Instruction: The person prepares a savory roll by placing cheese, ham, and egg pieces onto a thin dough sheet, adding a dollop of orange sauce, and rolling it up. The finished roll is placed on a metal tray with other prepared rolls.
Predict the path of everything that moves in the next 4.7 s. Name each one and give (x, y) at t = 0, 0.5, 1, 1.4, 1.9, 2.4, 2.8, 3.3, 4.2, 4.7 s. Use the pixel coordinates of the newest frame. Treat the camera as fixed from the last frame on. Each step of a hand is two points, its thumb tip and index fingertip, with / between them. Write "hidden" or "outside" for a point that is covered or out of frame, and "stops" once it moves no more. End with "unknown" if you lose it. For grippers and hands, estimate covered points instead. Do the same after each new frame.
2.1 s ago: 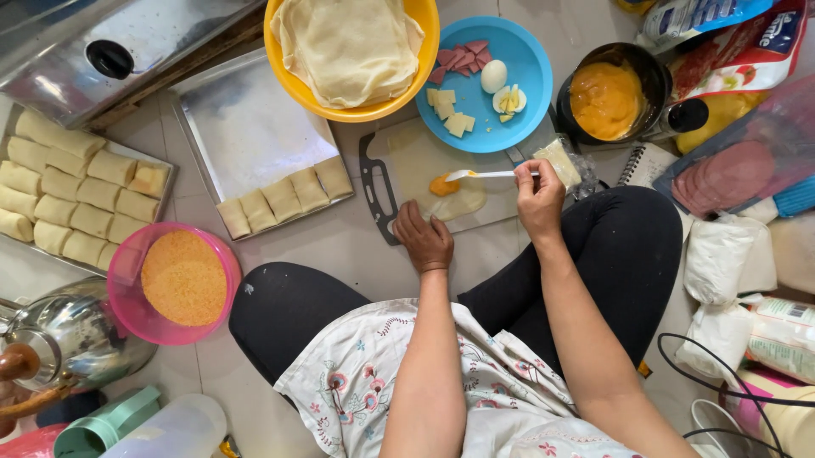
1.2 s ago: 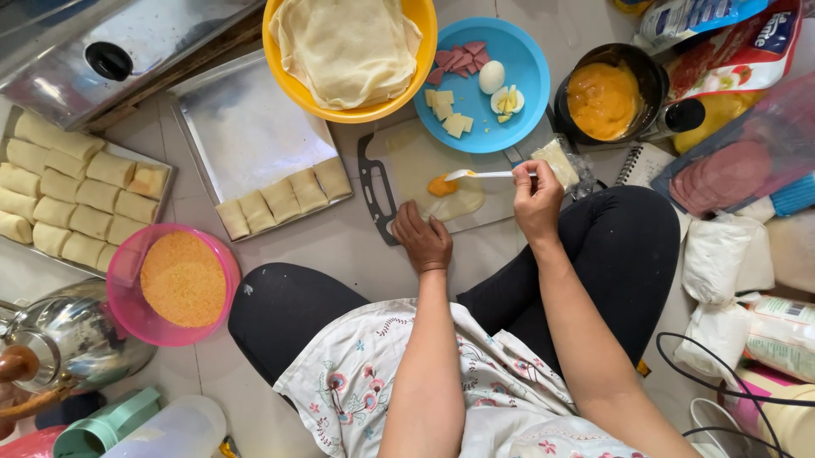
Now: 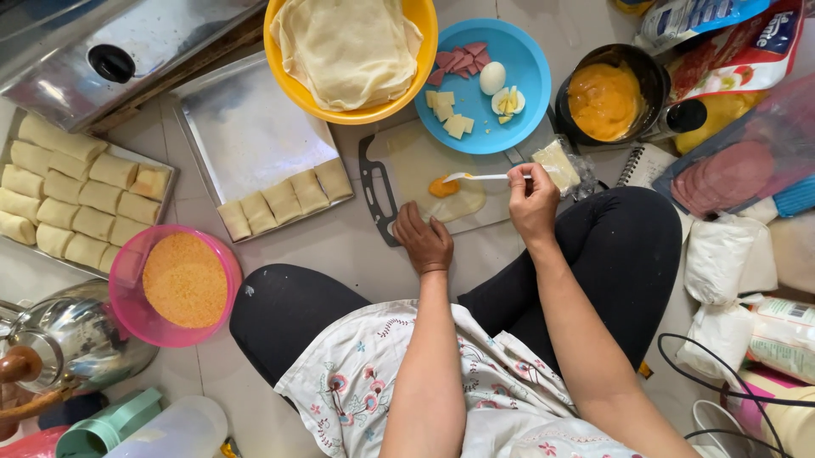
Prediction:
white plastic spoon: (484, 177) (489, 172) (492, 173) (496, 172) (583, 123) stops
blue plate with ham, cheese and egg: (483, 87) (483, 87) (483, 87) (483, 87) (483, 87) (485, 64) (488, 52) stops
left hand: (432, 221)/(413, 204) (433, 221)/(414, 204) (433, 220)/(414, 204) (432, 221)/(413, 204) (430, 222)/(413, 203) (429, 226)/(409, 204) (434, 228)/(427, 217) (432, 216)/(428, 217) (415, 181)/(408, 176) (409, 183)/(406, 177)
right hand: (516, 168)/(512, 175) (526, 165)/(519, 172) (526, 166)/(522, 174) (531, 164)/(528, 171) (578, 147)/(632, 146) (491, 155)/(492, 135) (479, 192)/(492, 187) (475, 192)/(482, 187) (464, 168)/(470, 159) (467, 170)/(468, 165)

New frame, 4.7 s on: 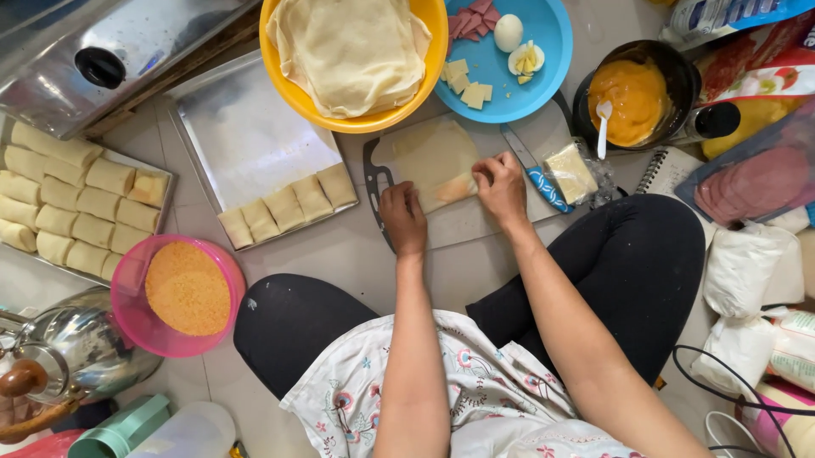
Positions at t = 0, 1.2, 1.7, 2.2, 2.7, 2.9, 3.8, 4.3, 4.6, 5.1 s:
thin dough wrapper with orange filling: (436, 164) (444, 164) (450, 165) (451, 166) (453, 165) (452, 165) (453, 175) (445, 169) stops
left hand: (414, 190)/(411, 184) (397, 168)/(391, 168) (420, 144)/(420, 144) (418, 152)/(428, 141) (429, 152)/(426, 144) (431, 148)/(424, 132) (448, 139)/(454, 140) (423, 140)/(433, 131) (430, 142)/(434, 129) (433, 143)/(426, 113)
right hand: (475, 175)/(476, 171) (424, 212)/(428, 211) (458, 203)/(461, 207) (449, 203)/(460, 205) (456, 201)/(464, 202) (465, 197)/(469, 200) (470, 190)/(474, 185) (462, 204)/(459, 195) (466, 199)/(460, 191) (468, 200)/(458, 191)

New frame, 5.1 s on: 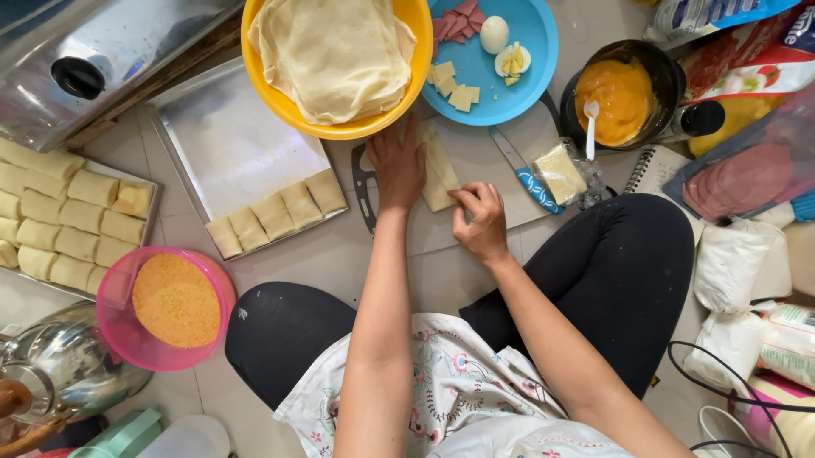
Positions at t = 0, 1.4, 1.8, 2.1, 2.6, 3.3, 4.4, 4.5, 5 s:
left hand: (423, 147)/(415, 117) (443, 212)/(438, 184) (441, 210)/(439, 189) (434, 193)/(428, 172) (422, 166)/(416, 158) (426, 182)/(421, 161) (426, 189)/(414, 179) (422, 183)/(410, 175) (402, 173)/(390, 166)
right hand: (460, 203)/(449, 195) (461, 200)/(444, 183) (463, 202)/(449, 181) (456, 186)/(448, 167) (449, 151)/(447, 140) (449, 169)/(436, 158) (440, 187)/(437, 166) (439, 182)/(437, 160) (439, 161)/(447, 152)

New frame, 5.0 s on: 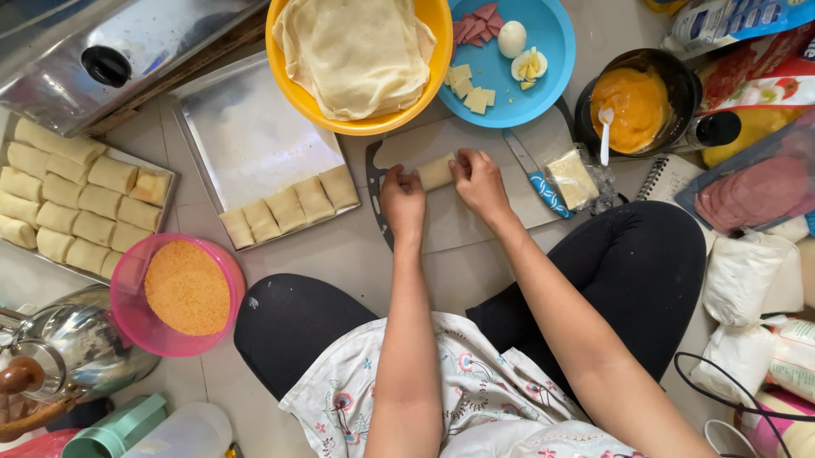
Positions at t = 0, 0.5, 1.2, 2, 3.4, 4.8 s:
thin dough wrapper with orange filling: (436, 173) (432, 184) (424, 238) (423, 246) (325, 186) (325, 186)
metal tray with a row of rolls: (262, 150) (262, 150) (262, 150) (283, 165) (336, 199) (305, 177)
left hand: (414, 174)/(402, 167) (434, 188)/(422, 171) (344, 223)/(329, 214) (350, 214)/(358, 222) (378, 193)/(358, 174) (357, 229)/(331, 179)
right hand: (451, 163)/(459, 155) (439, 191)/(448, 167) (442, 202)/(441, 186) (443, 201)/(442, 185) (429, 167)/(430, 160) (414, 192)/(412, 185)

